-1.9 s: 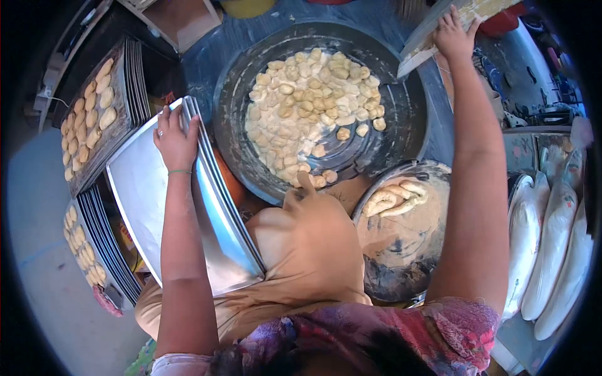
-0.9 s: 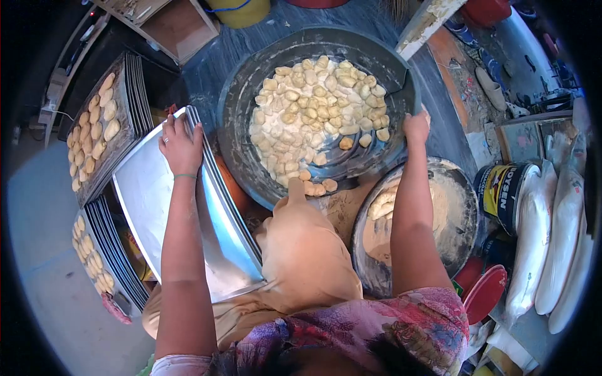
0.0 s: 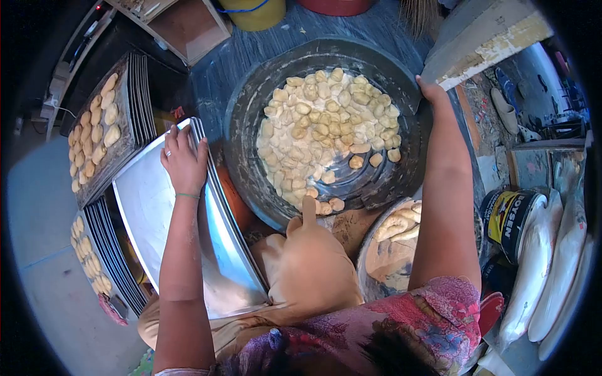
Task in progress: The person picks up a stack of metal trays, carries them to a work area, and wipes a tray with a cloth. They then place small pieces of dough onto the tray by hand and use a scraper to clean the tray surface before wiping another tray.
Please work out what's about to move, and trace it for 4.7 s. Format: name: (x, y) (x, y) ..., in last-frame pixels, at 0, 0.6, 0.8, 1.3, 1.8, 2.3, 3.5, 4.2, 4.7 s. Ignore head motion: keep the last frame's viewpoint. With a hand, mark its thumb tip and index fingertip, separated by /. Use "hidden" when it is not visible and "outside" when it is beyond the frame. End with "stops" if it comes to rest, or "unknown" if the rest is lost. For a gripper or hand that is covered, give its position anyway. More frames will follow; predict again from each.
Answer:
stack of shiny metal trays: (188, 221) (192, 219) (192, 219) (187, 219) (182, 219) (179, 218) hidden (180, 209) (182, 212)
worn white wooden door: (482, 39) (509, 73) (515, 82) (490, 77) stops
right hand: (416, 76)/(432, 79) (473, 109)/(480, 112) (470, 107)/(479, 111) (317, 214)/(328, 203) (288, 166)/(302, 158) (286, 181)/(281, 158) (280, 181)/(275, 157) (289, 176)/(293, 155) (302, 170)/(316, 151)

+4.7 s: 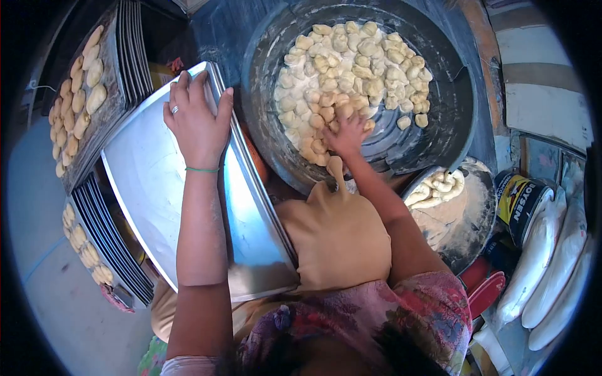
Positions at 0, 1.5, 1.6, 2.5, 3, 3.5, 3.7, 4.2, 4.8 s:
right hand: (328, 128)/(344, 107) (317, 154)/(313, 131) (334, 127)/(341, 103) (351, 96)/(365, 80) (332, 74)/(349, 58) (322, 80)/(339, 61) (290, 110)/(300, 85) (368, 98)/(393, 95) (348, 89)/(377, 86)

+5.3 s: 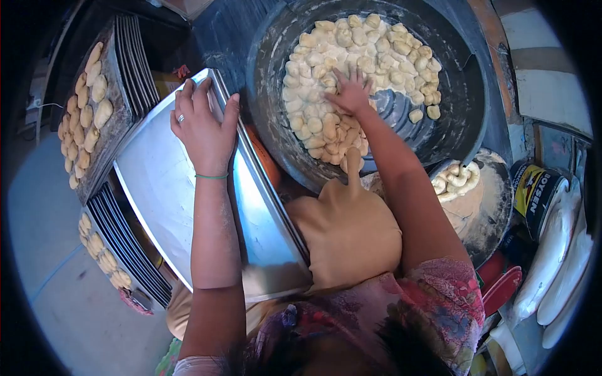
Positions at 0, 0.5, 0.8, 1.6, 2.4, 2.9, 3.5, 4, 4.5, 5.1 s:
stack of shiny metal trays: (207, 190) (210, 190) (208, 190) (210, 190) (213, 204) stops
dough piece: hidden hidden hidden hidden hidden (170, 227) (135, 173) (129, 164) (127, 169) (130, 172)
dough piece: hidden hidden hidden hidden hidden (167, 221) (135, 176) (140, 165) (141, 160) (137, 160)
dough piece: hidden hidden hidden hidden hidden hidden hidden (173, 212) (163, 140) (155, 150)
left hand: (235, 97)/(207, 80) (235, 97)/(207, 80) (234, 98)/(206, 81) (232, 99)/(205, 80) (172, 279)/(183, 249) (172, 247)/(164, 239) (132, 191)/(129, 180) (133, 183)/(125, 178) (145, 174)/(136, 158) (158, 162)/(154, 152)
right hand: (323, 99)/(332, 72) (331, 143)/(323, 110) (336, 148)/(326, 123) (361, 107)/(368, 87) (196, 258)/(159, 234) (174, 230)/(167, 219) (154, 203)/(146, 181) (161, 218)/(152, 194) (159, 156)/(160, 125) (183, 203)/(183, 184)

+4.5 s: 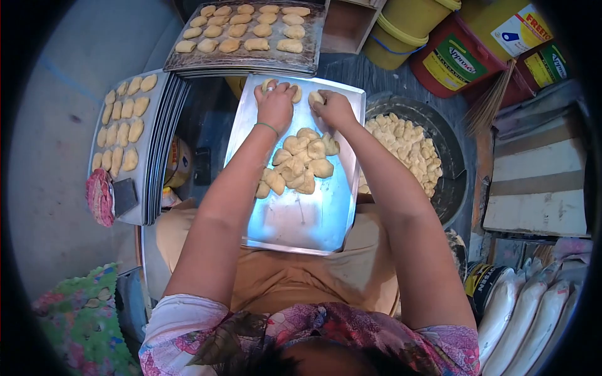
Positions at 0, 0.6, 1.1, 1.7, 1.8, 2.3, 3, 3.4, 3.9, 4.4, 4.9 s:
dough piece: hidden (306, 135) (340, 103) (336, 101) (337, 101) (337, 103) (337, 103) (337, 103) (337, 103) (332, 101) (338, 101)
dough piece: hidden hidden hidden hidden hidden (274, 161) (264, 115) stops
dough piece: hidden hidden hidden hidden hidden (334, 126) (283, 127) (288, 123) stops
dough piece: hidden hidden hidden hidden hidden hidden (316, 139) (307, 125) stops
left hand: (290, 102)/(296, 89) (315, 105)/(313, 98) (292, 105)/(291, 89) (317, 108)/(320, 94) (312, 123)/(312, 105) (282, 164)/(279, 153) (265, 121)/(261, 106) (284, 131)/(287, 120) (307, 148)/(314, 126) (274, 186)/(276, 166) (265, 167)/(267, 154)
right hand: (311, 103)/(320, 91) (310, 137)/(310, 130) (344, 100)/(347, 94) (335, 107)/(336, 96) (334, 111)/(333, 102) (340, 129)/(338, 114) (314, 138)/(321, 125) (299, 150)/(312, 133) (330, 138)/(341, 119) (319, 107)/(324, 92) (333, 108)/(341, 89)

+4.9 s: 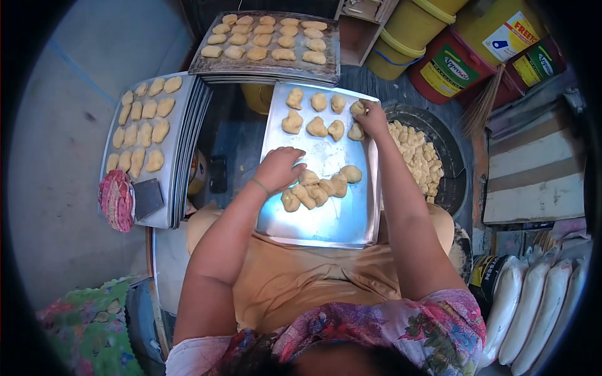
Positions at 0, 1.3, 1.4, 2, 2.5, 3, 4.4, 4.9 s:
dough piece: hidden hidden hidden (292, 163) (292, 146) stops
dough piece: (351, 174) (351, 174) (351, 174) (351, 174) (351, 173) (308, 155) (315, 151) (314, 153)
left hand: (303, 166)/(302, 155) (302, 170)/(299, 162) (303, 176)/(298, 166) (291, 168)/(292, 149) (293, 154)/(293, 135) (291, 154)/(292, 138) (315, 161)/(315, 152) (310, 195)/(312, 177)
right hand: (354, 115)/(360, 98) (312, 124)/(315, 110) (313, 135)/(317, 119) (343, 133)/(352, 118) (354, 165)/(355, 149) (304, 166)/(319, 149) (343, 162)/(349, 144) (337, 202)/(336, 187)

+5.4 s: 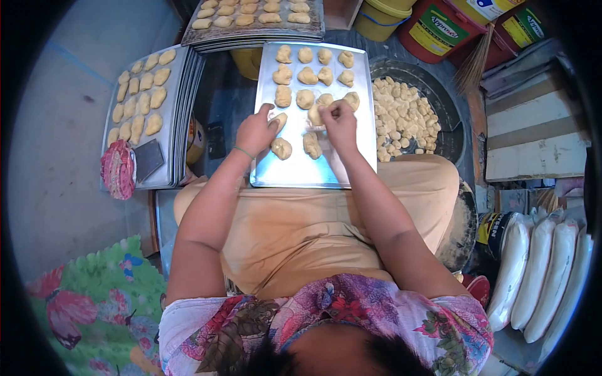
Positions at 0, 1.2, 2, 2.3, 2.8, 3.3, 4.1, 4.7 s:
dough piece: (316, 116) hidden (303, 127) stops
handful of dough pieces: hidden hidden hidden hidden (381, 151) (386, 151) (301, 161) (317, 169)
left hand: (279, 125)/(273, 113) (318, 138)/(322, 120) (342, 162)/(349, 141) (339, 158)/(344, 137) (334, 156)/(339, 136) (334, 150)/(339, 131) (281, 152)/(282, 143) (283, 156)/(280, 141)
right hand: (318, 112)/(326, 113) (340, 138)/(342, 128) (390, 120)/(397, 120) (373, 157)/(389, 156) (373, 159)/(383, 148) (390, 146)/(389, 144) (305, 160)/(299, 149) (318, 160)/(321, 144)

